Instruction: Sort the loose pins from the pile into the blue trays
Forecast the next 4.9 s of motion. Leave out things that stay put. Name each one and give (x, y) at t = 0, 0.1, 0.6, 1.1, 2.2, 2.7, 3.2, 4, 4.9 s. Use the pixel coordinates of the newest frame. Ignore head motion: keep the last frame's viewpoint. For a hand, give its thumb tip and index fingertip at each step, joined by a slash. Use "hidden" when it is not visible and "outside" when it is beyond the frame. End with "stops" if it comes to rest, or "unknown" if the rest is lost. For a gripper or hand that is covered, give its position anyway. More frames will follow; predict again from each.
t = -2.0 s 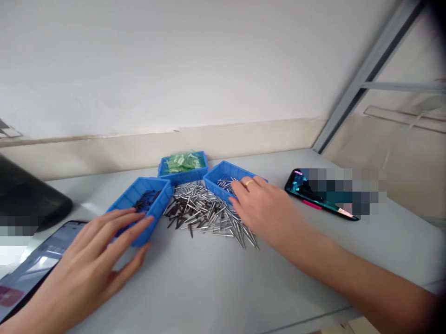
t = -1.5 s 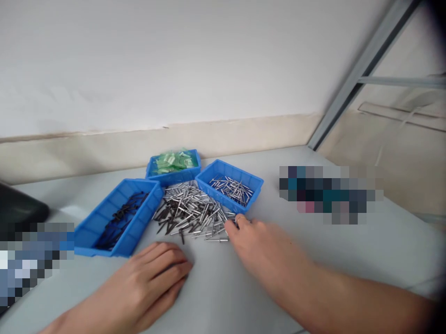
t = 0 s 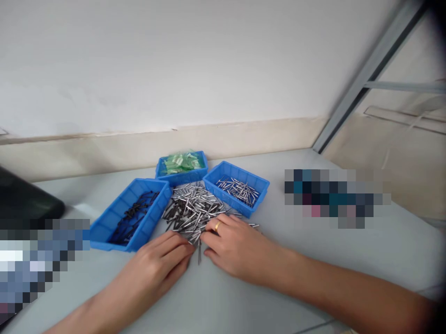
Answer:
silver metal pin: (199, 252) (196, 253) (191, 250) (199, 248) (192, 259) (185, 246) (188, 256) (190, 263) (187, 265)
left hand: (188, 257)/(196, 257) (185, 253)/(193, 252) (179, 251)/(189, 232) (179, 262)/(197, 246) (183, 263)/(193, 261) (180, 250)/(181, 256) (186, 263)/(188, 264) (187, 266)/(186, 273) (183, 268)/(181, 277)
right hand: (209, 250)/(209, 246) (210, 249)/(209, 245) (200, 285)/(202, 274) (208, 251)/(213, 254) (198, 263)/(207, 265) (195, 265)/(191, 246) (199, 257)/(209, 252) (211, 250)/(216, 256) (211, 253)/(215, 257)

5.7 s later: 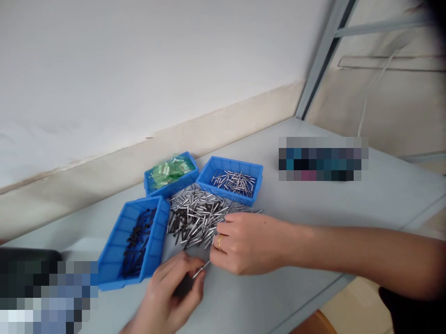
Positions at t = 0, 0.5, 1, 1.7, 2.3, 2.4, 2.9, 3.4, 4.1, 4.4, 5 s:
silver metal pin: (201, 270) (197, 276) (203, 271) (204, 268) (202, 257) (204, 251) (207, 249) (208, 249) (207, 252) (208, 253) (211, 244)
left hand: (200, 274)/(204, 273) (198, 278)/(204, 278) (206, 273)/(199, 281) (203, 271)/(201, 280) (204, 258)/(202, 271) (204, 257)/(202, 268) (205, 254)/(207, 262) (206, 254)/(206, 265) (206, 254)/(204, 266) (206, 260)/(205, 268) (205, 250)/(210, 251)
right hand: (222, 251)/(228, 254) (214, 275)/(225, 263) (214, 265)/(219, 263) (217, 257)/(222, 259) (215, 253)/(221, 250) (214, 253)/(219, 250) (218, 248)/(220, 254) (217, 249)/(219, 254) (217, 251)/(219, 255) (221, 249)/(216, 254) (216, 244)/(219, 250)

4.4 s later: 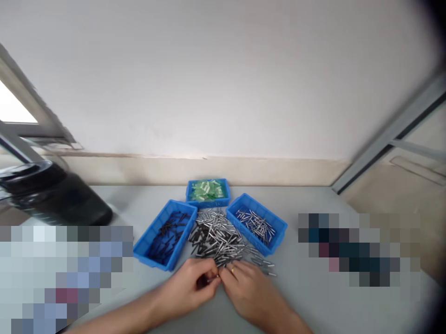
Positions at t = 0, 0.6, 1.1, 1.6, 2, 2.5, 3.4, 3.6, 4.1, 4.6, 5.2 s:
silver metal pin: (218, 276) (224, 269) (222, 274) hidden hidden hidden (213, 289) (221, 267) (227, 264) (264, 215) hidden
left hand: (216, 281)/(214, 288) (220, 271)/(222, 275) (219, 280)/(221, 279) (210, 294)/(211, 292) (218, 281)/(221, 293) (206, 299)/(224, 252) (216, 297)/(224, 249) (215, 275)/(217, 284) (211, 269)/(207, 289) (215, 284)/(210, 282) (215, 278)/(215, 286)
right hand: (228, 279)/(224, 280) (228, 272)/(228, 279) (228, 277)/(225, 279) (228, 289)/(212, 281) (226, 288)/(220, 294) (229, 289)/(219, 286) (224, 285)/(224, 292) (236, 262)/(237, 274) (242, 266)/(238, 264) (270, 223)/(269, 219) (243, 277)/(243, 283)

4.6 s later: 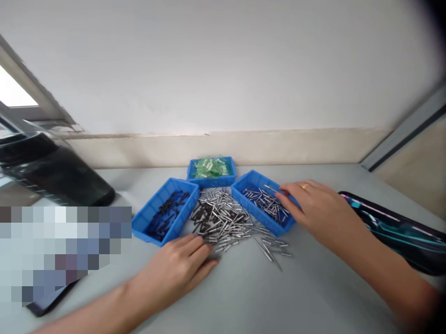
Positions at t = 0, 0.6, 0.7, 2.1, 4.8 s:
left hand: (215, 264)/(210, 263) (215, 258)/(216, 267) (218, 256)/(216, 266) (228, 267)/(231, 249) (218, 257)/(219, 237)
right hand: (280, 197)/(280, 195) (248, 258)/(248, 264) (250, 258)/(251, 269) (225, 275)/(229, 254) (217, 273)/(224, 252)

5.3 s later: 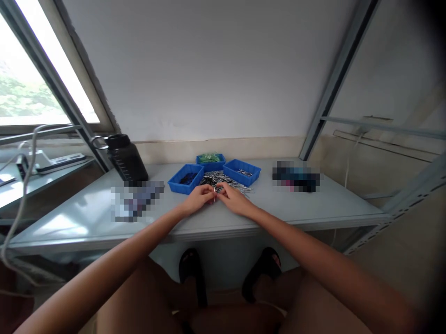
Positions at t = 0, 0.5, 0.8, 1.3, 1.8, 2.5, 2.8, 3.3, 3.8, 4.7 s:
right hand: (217, 196)/(215, 190) (224, 188)/(222, 189) (227, 191)/(227, 194) (228, 198)/(232, 200) (228, 192)/(228, 190) (228, 190)/(232, 192) (229, 192)/(232, 194) (229, 194)/(232, 196) (229, 193)/(230, 194) (229, 193)/(225, 187)

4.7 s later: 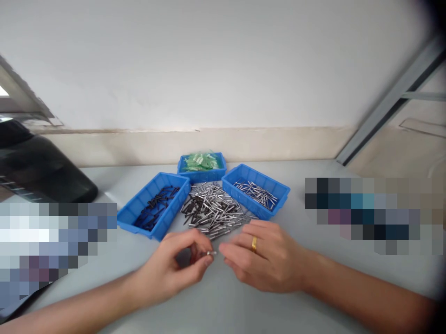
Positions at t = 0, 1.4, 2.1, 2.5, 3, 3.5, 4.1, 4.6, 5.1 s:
silver metal pin: (211, 253) (251, 175) hidden hidden hidden hidden hidden hidden hidden
silver metal pin: hidden hidden hidden (216, 237) (216, 242) (212, 246) (209, 252) (206, 244) (211, 245)
left hand: (209, 257)/(210, 261) (208, 248)/(209, 261) (208, 246)/(206, 246) (205, 245)/(206, 248) (207, 251)/(214, 248) (208, 249)/(215, 249) (210, 256)/(218, 259) (211, 251)/(215, 252) (212, 250)/(214, 251)
right hand: (232, 262)/(222, 252) (251, 200)/(253, 196) (238, 258)/(245, 261) (236, 244)/(239, 243) (236, 242)/(243, 247) (232, 258)/(239, 253) (230, 260)/(238, 259) (239, 256)/(224, 253) (239, 260)/(232, 258)

